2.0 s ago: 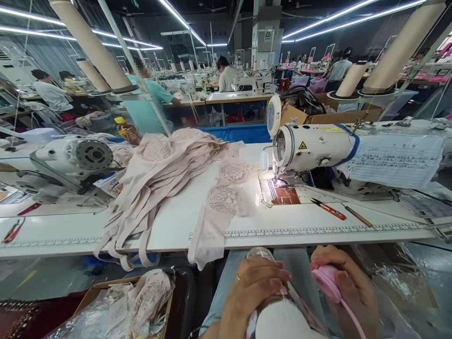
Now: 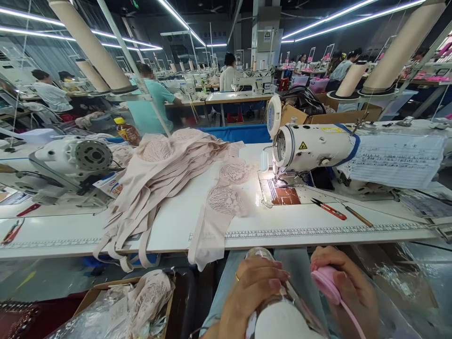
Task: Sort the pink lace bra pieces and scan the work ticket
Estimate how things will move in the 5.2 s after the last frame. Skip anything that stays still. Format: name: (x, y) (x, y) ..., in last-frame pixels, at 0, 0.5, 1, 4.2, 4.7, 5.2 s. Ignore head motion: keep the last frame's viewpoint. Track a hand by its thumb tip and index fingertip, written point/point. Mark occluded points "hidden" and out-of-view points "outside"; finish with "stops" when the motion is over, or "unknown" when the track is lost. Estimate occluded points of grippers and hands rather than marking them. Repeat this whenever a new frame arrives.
drink bottle with white top: (275, 301) (274, 300) (274, 301) (272, 296) (268, 283) (272, 284)
pink bottle cap with strap: (327, 283) (327, 284) (327, 285) (291, 289) (285, 273) (293, 272)
right hand: (337, 272)/(318, 269) (337, 269)/(318, 268) (337, 269)/(318, 269) (288, 301)/(285, 284) (281, 280)/(280, 266) (281, 259)/(293, 275)

